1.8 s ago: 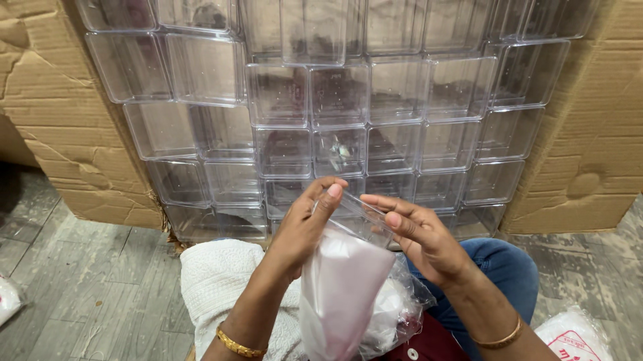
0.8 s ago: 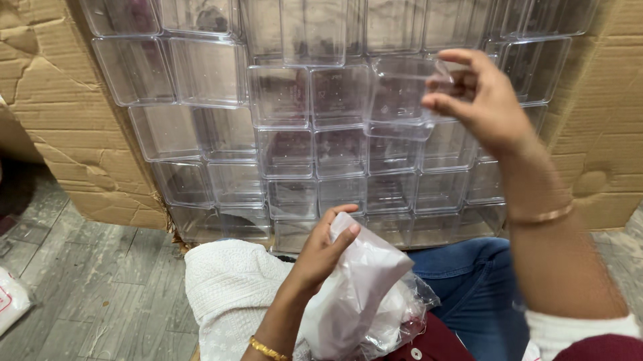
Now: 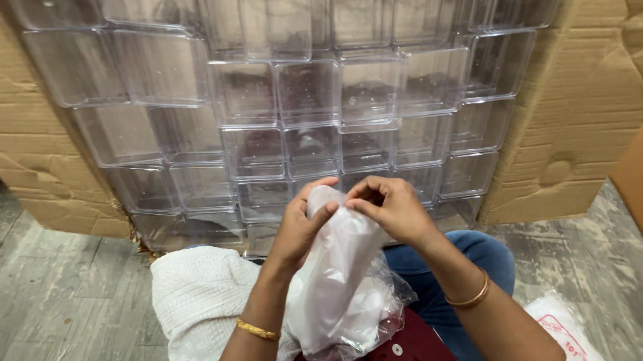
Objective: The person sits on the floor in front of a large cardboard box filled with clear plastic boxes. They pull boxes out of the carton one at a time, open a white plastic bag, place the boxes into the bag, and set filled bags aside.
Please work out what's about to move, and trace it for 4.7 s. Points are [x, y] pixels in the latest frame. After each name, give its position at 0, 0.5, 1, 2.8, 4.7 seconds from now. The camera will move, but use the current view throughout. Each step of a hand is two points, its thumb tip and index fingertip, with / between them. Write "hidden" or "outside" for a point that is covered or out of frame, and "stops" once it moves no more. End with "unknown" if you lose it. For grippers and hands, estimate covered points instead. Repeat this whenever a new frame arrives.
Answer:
bunch of white plastic bags: [337, 263] [339, 258] [337, 252] [342, 214] [342, 160]
clear plastic box: [372, 93] [372, 93] [372, 93] outside hidden
clear plastic box: [363, 21] [363, 21] [363, 21] hidden [374, 32]
translucent plastic bag: hidden hidden [362, 197] outside hidden
left hand: [334, 203]/[335, 186] [331, 191]/[324, 182] [332, 167]/[339, 172] [357, 152]/[361, 148] [337, 49]/[338, 18]
right hand: [348, 203]/[349, 196] [353, 196]/[351, 188] [380, 156]/[369, 152] outside [397, 35]/[388, 16]

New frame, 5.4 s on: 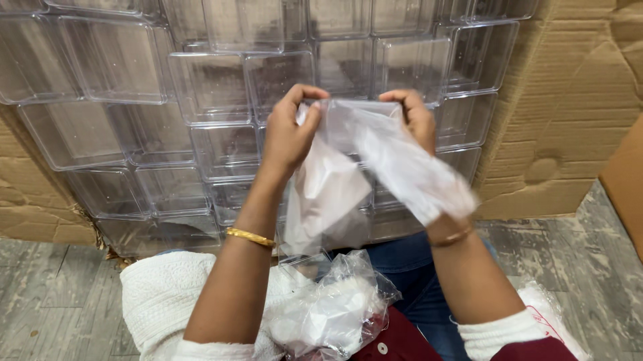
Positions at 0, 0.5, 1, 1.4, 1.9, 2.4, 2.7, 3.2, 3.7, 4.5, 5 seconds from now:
bunch of white plastic bags: [323, 191] [323, 192] [325, 193] [330, 197] [335, 206] [333, 217] [317, 204] [290, 211] [283, 214] [316, 210] [324, 205]
clear plastic box: [362, 125] [388, 203] [531, 256] hidden hidden hidden hidden hidden hidden hidden hidden
clear plastic box: [348, 134] [348, 134] [348, 134] [348, 134] [348, 134] [348, 134] [348, 134] [348, 134] [348, 134] [346, 132] [374, 142]
translucent plastic bag: [407, 160] [386, 203] [529, 254] hidden hidden hidden hidden hidden hidden hidden hidden
translucent plastic bag: hidden hidden hidden hidden [354, 185] [362, 201] [365, 187] [363, 181] [337, 212] [372, 163] [394, 168]
left hand: [321, 98]/[328, 94] [360, 108]/[353, 99] [329, 114]/[337, 133] [334, 110]/[345, 132] [355, 146]/[353, 146] [320, 134]/[321, 150] [328, 143]/[320, 142] [310, 151]/[301, 155] [320, 172]/[305, 172] [315, 137]/[322, 110] [333, 122]/[344, 114]
right hand: [390, 107]/[380, 102] [425, 162]/[416, 147] [576, 248]/[558, 241] unknown

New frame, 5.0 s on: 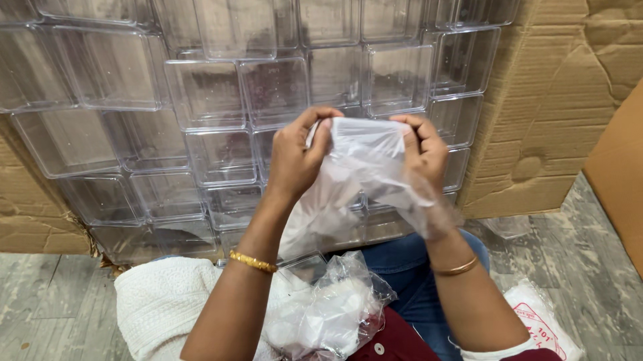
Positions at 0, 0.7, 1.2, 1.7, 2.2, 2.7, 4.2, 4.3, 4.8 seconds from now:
bunch of white plastic bags: [320, 209] [324, 215] [328, 204] [337, 210] [325, 227] [323, 244] [280, 211] [278, 216] [289, 241]
clear plastic box: [367, 145] [379, 222] [520, 260] hidden hidden hidden hidden hidden hidden
clear plastic box: hidden hidden [339, 131] [339, 131] [339, 131] [339, 131] [340, 137] [351, 153] [440, 136]
translucent plastic bag: [387, 170] [376, 216] [520, 258] hidden hidden hidden hidden hidden hidden
translucent plastic bag: hidden hidden hidden hidden [347, 203] [345, 234] [333, 165] [336, 169] [326, 226]
left hand: [327, 126]/[337, 119] [360, 127]/[357, 122] [323, 128]/[337, 147] [333, 125]/[346, 149] [347, 167]/[332, 180] [322, 185]/[314, 193] [266, 133]/[276, 119] [262, 130]/[279, 125] [323, 174]/[313, 169]
right hand: [403, 125]/[396, 118] [401, 180]/[381, 164] [565, 270]/[544, 275] [589, 208]/[574, 197] [376, 180]/[371, 176] [400, 183]/[390, 182] [327, 193]/[327, 165] [337, 190]/[335, 163] [451, 147]/[443, 93]

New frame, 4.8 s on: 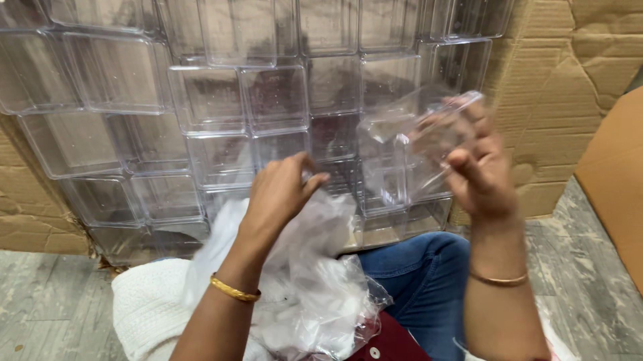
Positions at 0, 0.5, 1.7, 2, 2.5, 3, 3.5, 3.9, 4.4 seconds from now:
bunch of white plastic bags: [286, 246] [327, 288] [330, 295] [305, 283] [326, 291] [296, 258] [306, 265] [329, 235] [312, 251]
clear plastic box: [434, 142] [354, 198] [351, 201] [372, 195] [348, 203] [340, 196] [338, 193] [379, 185] [371, 254]
translucent plastic bag: [323, 231] [352, 293] [352, 299] [328, 284] [342, 296] [361, 262] [377, 225] [412, 200] [367, 255]
left hand: [321, 179]/[311, 175] [327, 158]/[359, 201] [337, 168]/[358, 197] [307, 170]/[324, 183] [338, 216]/[337, 214] [332, 210]/[327, 207] [307, 207]/[304, 188] [342, 170]/[351, 163] [360, 174]/[359, 171]
right hand: [444, 153]/[437, 102] [384, 198]/[383, 146] [345, 258]/[381, 159] [349, 230]/[395, 159] [360, 200]/[361, 180] [408, 221]/[399, 222] [356, 217]/[357, 181] [407, 180]/[403, 165] [406, 222]/[381, 204]

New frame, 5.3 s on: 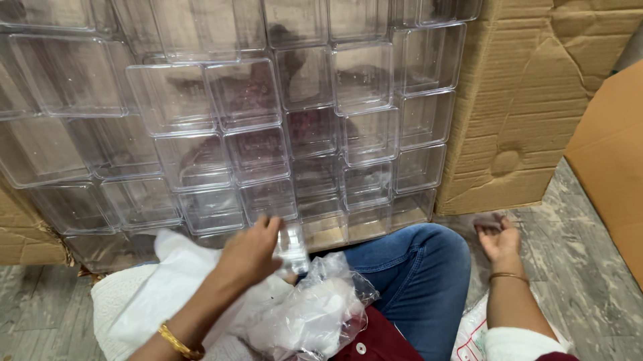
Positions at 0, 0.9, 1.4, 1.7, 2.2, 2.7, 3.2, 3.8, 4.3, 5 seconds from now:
bunch of white plastic bags: [176, 286] [297, 227] [298, 234] [304, 226] [308, 224] [310, 233] [310, 248] [313, 278] [316, 282] [313, 285]
clear plastic box: [291, 249] [326, 197] [326, 197] [326, 197] [326, 197] [326, 197] [326, 197] [326, 197] [351, 217] [351, 308]
translucent plastic bag: hidden hidden hidden hidden hidden hidden [326, 225] [334, 261] [350, 251] [352, 288]
left hand: [280, 263]/[279, 223] [277, 154]/[282, 147] [271, 162]/[287, 161] [283, 154]/[299, 154] [289, 151]/[305, 152] [296, 157]/[314, 169] [317, 187]/[316, 196] [305, 201]/[300, 197] [323, 196]/[335, 194] [358, 191]/[356, 196]
right hand: [508, 202]/[495, 197] outside/[392, 351] outside/[331, 333] outside/[325, 330] [331, 328]/[327, 278] [319, 192]/[321, 178] [341, 189]/[336, 190] [365, 191]/[359, 181] [391, 193]/[387, 183] [384, 247]/[363, 244]

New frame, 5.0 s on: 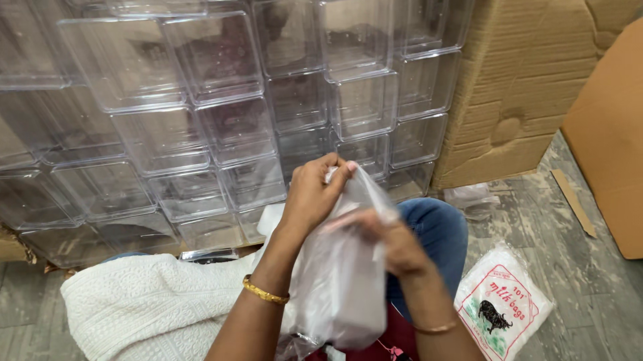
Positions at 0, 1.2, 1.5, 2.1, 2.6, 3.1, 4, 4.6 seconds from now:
bunch of white plastic bags: [306, 266] [322, 247] [327, 250] [294, 268] [303, 271] [295, 282] [282, 247] [293, 234]
clear plastic box: hidden [313, 152] [315, 155] [321, 187] [310, 185] [322, 198] [319, 177] [311, 170]
left hand: [350, 166]/[348, 171] [352, 171]/[331, 148] [367, 170]/[339, 147] [315, 190]/[293, 180] [302, 187]/[300, 184] [310, 192]/[314, 179] [266, 176]/[281, 175] [296, 185]/[306, 178]
right hand: [378, 224]/[356, 220] [500, 164]/[529, 150] [367, 140]/[368, 106] [350, 185]/[363, 148] [348, 195]/[357, 146] [341, 253]/[342, 148] [296, 197]/[338, 140] [323, 196]/[318, 189]

